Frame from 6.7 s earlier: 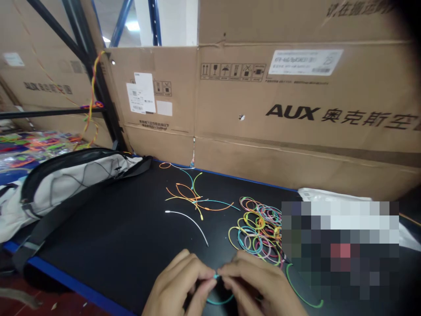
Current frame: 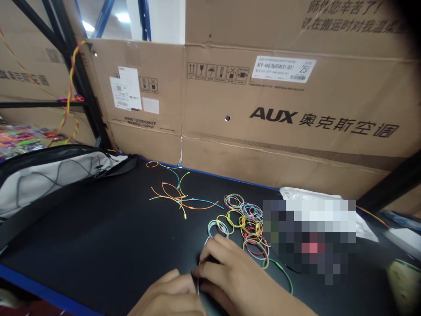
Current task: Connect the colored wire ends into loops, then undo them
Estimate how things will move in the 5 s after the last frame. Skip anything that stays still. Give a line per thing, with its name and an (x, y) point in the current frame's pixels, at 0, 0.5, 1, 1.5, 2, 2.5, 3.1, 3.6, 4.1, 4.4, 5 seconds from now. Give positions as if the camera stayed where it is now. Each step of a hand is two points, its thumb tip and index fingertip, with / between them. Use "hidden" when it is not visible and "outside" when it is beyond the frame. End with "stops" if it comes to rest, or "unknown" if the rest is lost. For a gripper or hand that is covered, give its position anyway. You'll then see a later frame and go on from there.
white wire: (198, 283) (197, 262) (198, 260) (192, 263) (207, 263) (192, 278) (199, 271) outside outside outside (192, 313)
right hand: (199, 279)/(193, 281) (203, 276)/(193, 257) (211, 256)/(205, 254) (216, 251)/(216, 262) (228, 219)/(226, 230) (213, 242)/(213, 245) (214, 242)/(212, 238) (198, 281)/(211, 273) (202, 302)/(207, 296) outside outside

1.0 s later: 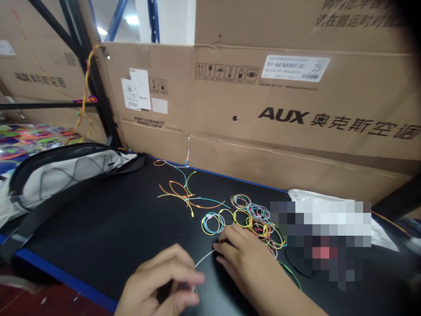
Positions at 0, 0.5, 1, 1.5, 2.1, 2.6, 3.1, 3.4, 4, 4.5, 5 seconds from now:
white wire: (206, 256) (201, 258) (217, 259) (203, 272) (209, 266) (199, 311) (199, 315) (188, 313) (201, 306) (206, 279) (209, 292)
right hand: (219, 253)/(213, 251) (223, 248)/(223, 259) (237, 217)/(235, 229) (223, 239)/(222, 242) (224, 239)/(221, 235) (208, 276)/(220, 269) (213, 295)/(218, 290) outside outside (210, 289)/(212, 278) (209, 306)/(208, 290)

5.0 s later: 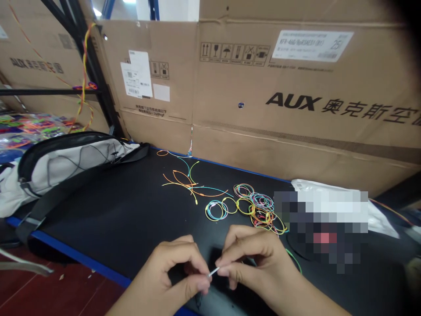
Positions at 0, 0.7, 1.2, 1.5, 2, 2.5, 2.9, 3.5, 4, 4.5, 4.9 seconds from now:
white wire: (214, 272) (214, 261) (213, 263) (217, 263) (217, 267) (258, 205) (244, 202) hidden hidden hidden (234, 204)
orange wire: (212, 196) (212, 196) (212, 196) (212, 196) (212, 196) (212, 196) (212, 196) (212, 196) (218, 200) (226, 205) (213, 244)
left hand: (210, 277)/(205, 291) (208, 259)/(209, 272) (206, 260)/(203, 270) (207, 259)/(213, 272) (214, 266)/(206, 282) (205, 257)/(207, 243) (202, 258)/(207, 246) (207, 266)/(211, 257) (210, 266)/(212, 264) (200, 251)/(202, 239) (211, 259)/(214, 251)
right hand: (214, 284)/(213, 270) (223, 258)/(214, 267) (218, 263)/(215, 269) (221, 258)/(218, 261) (223, 267)/(214, 272) (256, 198)/(254, 200) (243, 206)/(241, 199) (216, 202)/(211, 191) unknown

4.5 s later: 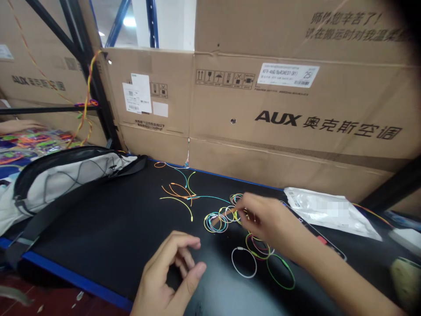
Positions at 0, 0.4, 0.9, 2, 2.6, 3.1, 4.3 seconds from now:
orange wire: (224, 215) (212, 254) (215, 254) (217, 241) (215, 256) (220, 254) (212, 291)
left hand: (200, 262)/(202, 249) (211, 270)/(213, 261) (204, 260)/(206, 270) (195, 257)/(201, 261) (195, 255)/(191, 262) (196, 258)/(189, 271) unknown
right hand: (241, 210)/(238, 216) (227, 247)/(219, 247) (228, 253)/(217, 252) (240, 232)/(228, 230) (230, 244)/(220, 239) (225, 237)/(233, 221) (234, 260)/(233, 269)

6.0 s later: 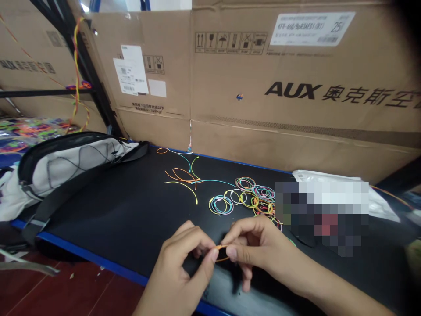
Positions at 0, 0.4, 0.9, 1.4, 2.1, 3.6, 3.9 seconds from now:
yellow wire: (184, 184) (184, 184) (184, 184) (184, 184) (184, 184) (197, 195) (201, 197)
left hand: (214, 249)/(214, 267) (213, 247)/(220, 252) (210, 255)/(189, 265) (212, 250)/(197, 268) (208, 253)/(203, 276) (219, 255)/(219, 279) (218, 255)/(220, 275)
right hand: (224, 254)/(226, 257) (228, 251)/(218, 255) (229, 263)/(223, 270) (232, 258)/(226, 268) (238, 258)/(229, 266) (217, 214)/(203, 208) (211, 222)/(209, 223)

